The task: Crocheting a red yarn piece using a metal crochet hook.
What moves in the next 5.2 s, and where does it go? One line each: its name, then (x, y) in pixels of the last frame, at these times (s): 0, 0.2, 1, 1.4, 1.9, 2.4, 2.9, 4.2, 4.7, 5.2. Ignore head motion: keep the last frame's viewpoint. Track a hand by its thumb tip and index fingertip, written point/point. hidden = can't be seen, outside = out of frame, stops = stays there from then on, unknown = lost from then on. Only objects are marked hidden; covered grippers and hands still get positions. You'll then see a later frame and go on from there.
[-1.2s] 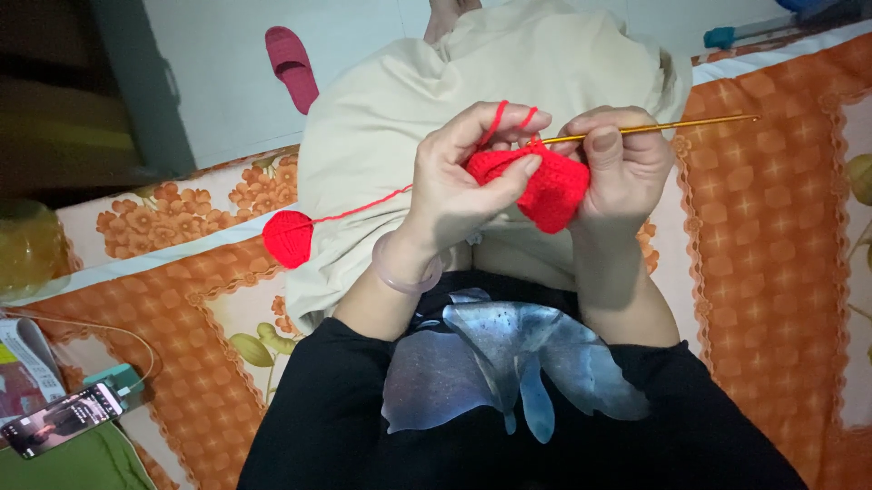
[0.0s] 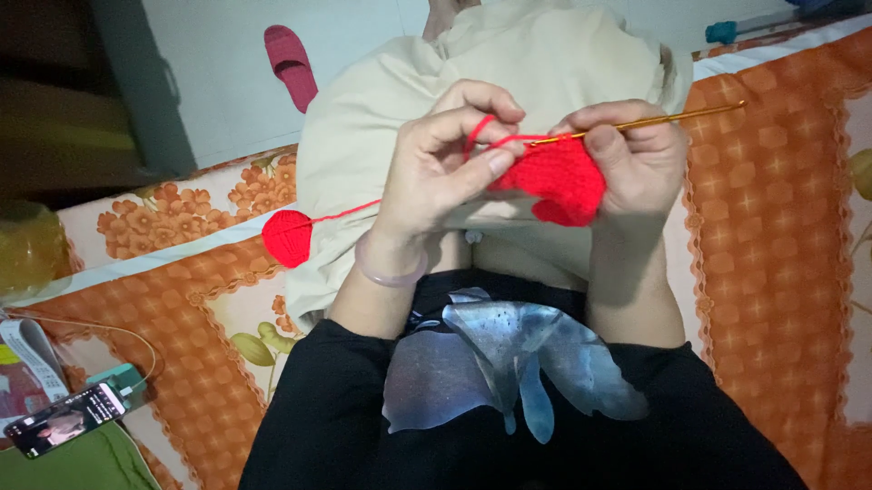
gold metal crochet hook: (636, 124) (657, 126) (654, 125) (652, 152) (602, 123) (608, 130) (647, 158) (642, 119) (664, 120) (663, 171)
red crocheted piece: (553, 178) (564, 184) (560, 182) (547, 175) (542, 164) (534, 177) (526, 183) (543, 181) (543, 181) (534, 176)
left hand: (515, 153)/(515, 147) (487, 124)/(500, 93) (559, 157)/(465, 36) (548, 152)/(438, 67) (536, 128)/(491, 144) (551, 144)/(422, 34) (542, 150)/(440, 22) (528, 139)/(472, 37) (521, 138)/(463, 45) (529, 143)/(469, 51)
right hand: (593, 128)/(575, 119) (605, 131)/(591, 128) (608, 129)/(592, 125) (606, 139)/(597, 125) (592, 113)/(576, 87) (598, 127)/(576, 110) (598, 151)/(584, 138) (620, 122)/(597, 120) (622, 121)/(598, 122) (592, 148)/(571, 140)

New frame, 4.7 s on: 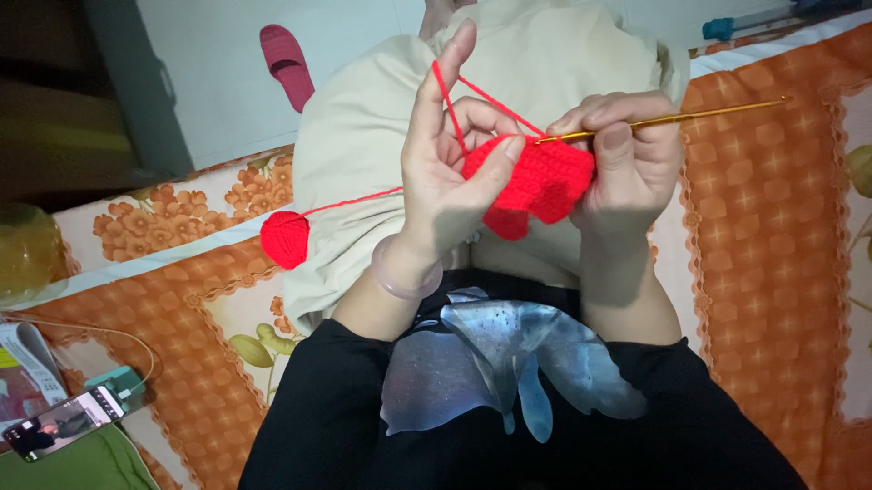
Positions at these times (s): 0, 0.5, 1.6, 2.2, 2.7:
gold metal crochet hook: (658, 120) (657, 171) (653, 156) (628, 142) (574, 109)
red crocheted piece: (537, 181) (528, 176) (530, 175) (531, 173) (537, 163)
left hand: (515, 138)/(456, 45) (523, 143)/(461, 50) (510, 133)/(461, 51) (513, 137)/(475, 80) (525, 129)/(507, 105)
right hand: (616, 121)/(592, 122) (586, 148)/(565, 140) (616, 148)/(588, 141) (595, 135)/(578, 124) (577, 99)/(558, 82)

